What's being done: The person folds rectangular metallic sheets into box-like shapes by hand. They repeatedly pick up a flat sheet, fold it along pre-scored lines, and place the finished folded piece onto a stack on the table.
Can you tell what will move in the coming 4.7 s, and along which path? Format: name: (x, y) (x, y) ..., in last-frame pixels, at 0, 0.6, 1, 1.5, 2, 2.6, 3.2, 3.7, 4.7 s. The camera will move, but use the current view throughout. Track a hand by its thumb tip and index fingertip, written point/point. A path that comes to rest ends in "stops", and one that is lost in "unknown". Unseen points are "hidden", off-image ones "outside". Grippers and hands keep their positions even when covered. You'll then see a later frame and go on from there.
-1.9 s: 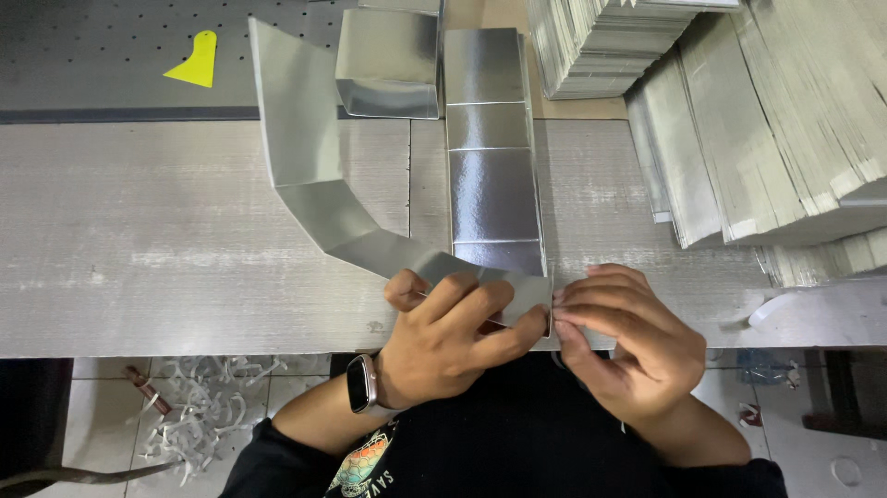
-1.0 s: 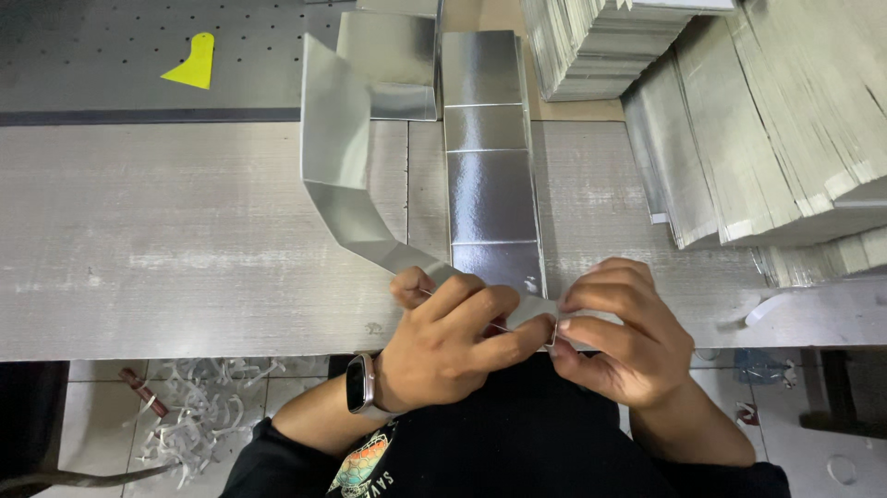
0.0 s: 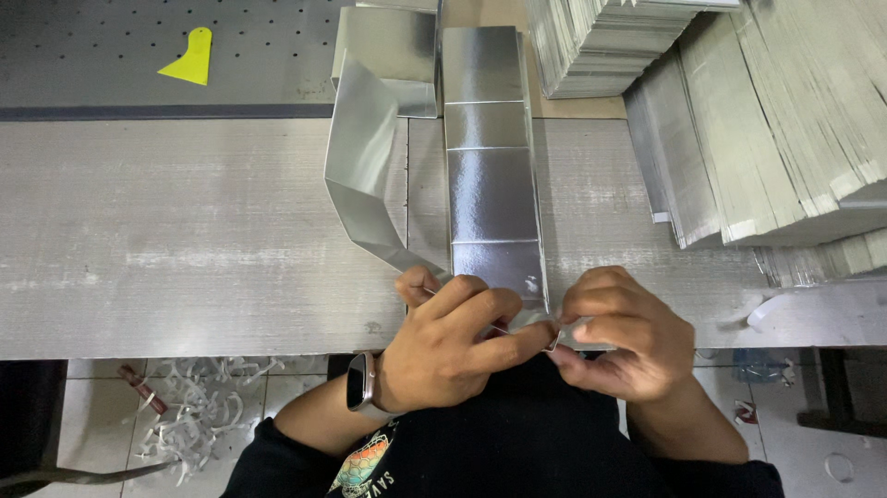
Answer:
creased silver sheet sleeve: (384, 238) (379, 223) (369, 242) (366, 243) (375, 289) (511, 309) stops
white tape backing strip: hidden (552, 341) (560, 336) (582, 330) (580, 391) hidden hidden hidden hidden
left hand: (499, 315)/(547, 331) (492, 326)/(533, 337) (486, 320)/(544, 343) (475, 321)/(529, 338) (155, 423)/(143, 308) (473, 393)/(482, 232) (488, 401)/(502, 234) (494, 400)/(505, 233) (499, 404)/(508, 240)
right hand: (552, 351)/(579, 337) (575, 365)/(583, 345) (549, 360)/(572, 330) (585, 325)/(593, 326) (604, 398)/(575, 371) (579, 406)/(596, 275) (538, 391)/(533, 306) (531, 385)/(530, 308) (527, 387)/(520, 312)

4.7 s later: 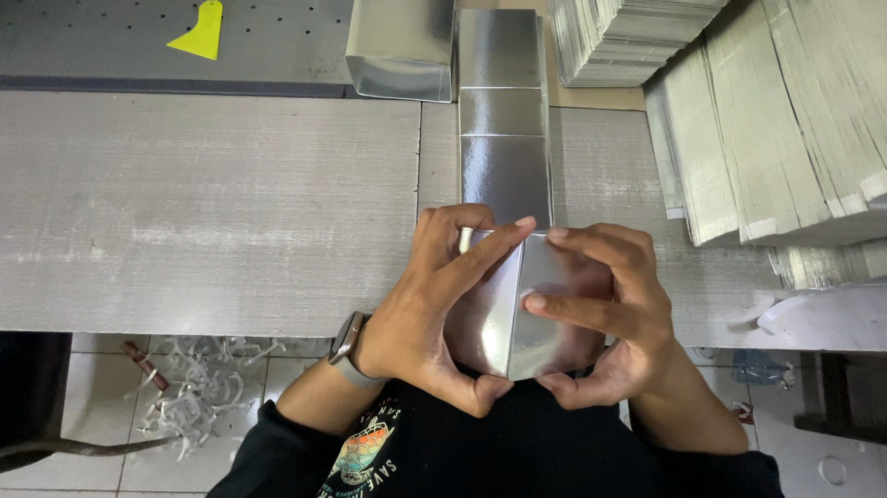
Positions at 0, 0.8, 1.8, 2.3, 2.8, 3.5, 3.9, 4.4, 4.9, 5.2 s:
creased silver sheet sleeve: (524, 304) (523, 292) (554, 360) (523, 370) (566, 242) (544, 253) (537, 246) hidden hidden hidden
left hand: (509, 395)/(525, 228) (515, 377)/(515, 216) (498, 282)/(498, 308) (485, 271)/(457, 307) (476, 306)/(497, 212) (475, 266)/(478, 230) (446, 260)/(446, 198) (347, 339)/(320, 263) (507, 343)/(513, 276) (513, 321)/(510, 275)
right hand: (537, 379)/(533, 303) (533, 376)/(533, 289) (609, 298)/(607, 287) (641, 295)/(560, 292) (597, 307)/(642, 226) (610, 316)/(610, 247) (577, 285)/(583, 248) (742, 203)/(630, 92) (527, 333)/(536, 270) (527, 322)/(537, 278)

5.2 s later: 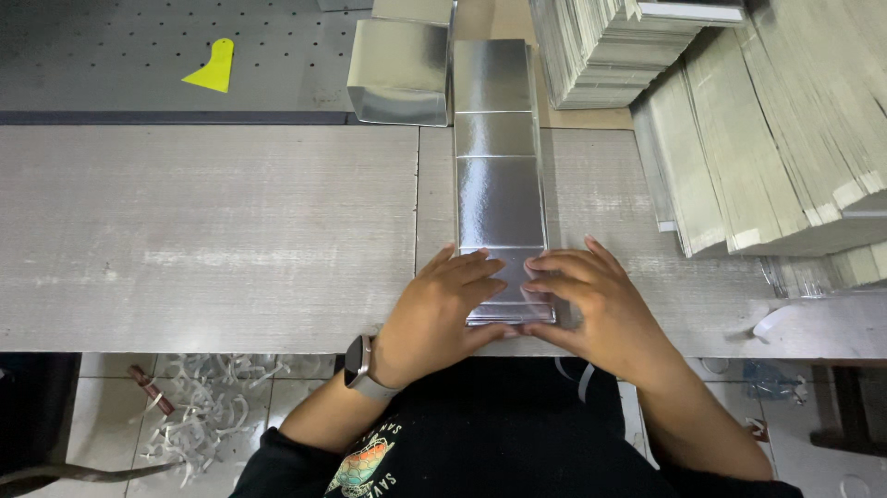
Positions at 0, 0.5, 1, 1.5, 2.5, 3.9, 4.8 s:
creased silver sheet: (498, 177) (498, 177) (498, 177) (498, 177) (498, 177) (503, 196) (504, 199)
folded silver box sleeve: (398, 72) (398, 72) (392, 53) outside outside stops
left hand: (509, 333)/(505, 289) (525, 343)/(505, 290) (522, 331)/(503, 295) (521, 331)/(501, 295) (512, 333)/(502, 298) (506, 344)/(497, 325) (502, 349)/(499, 330)
right hand: (524, 335)/(532, 292) (495, 246)/(499, 228) (418, 87)/(386, 69) (423, 40)/outside (515, 326)/(517, 271) (524, 343)/(528, 321) (525, 357)/(526, 325)

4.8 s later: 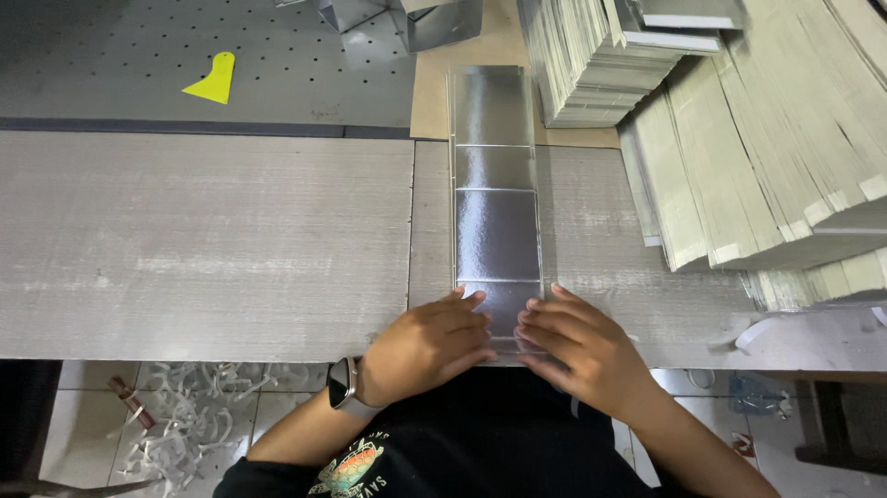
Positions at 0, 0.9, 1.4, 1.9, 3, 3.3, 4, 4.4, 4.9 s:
creased silver sheet: (496, 209) (495, 202) (504, 204) (497, 201) (504, 203) (499, 223) (487, 211) (494, 210) (500, 245)
left hand: (493, 356)/(491, 337) (497, 344)/(494, 332) (499, 347)/(482, 332) (492, 325)/(476, 328) (495, 314)/(485, 317) (487, 347)/(484, 294) (460, 315)/(453, 297) (480, 318)/(451, 298) (484, 419)/(475, 329)
right hand: (516, 364)/(517, 332) (524, 341)/(522, 332) (522, 341)/(529, 337) (522, 325)/(529, 326) (511, 339)/(522, 264) (535, 309)/(533, 304) (526, 305)/(547, 282) (512, 321)/(545, 306) (560, 360)/(551, 317)

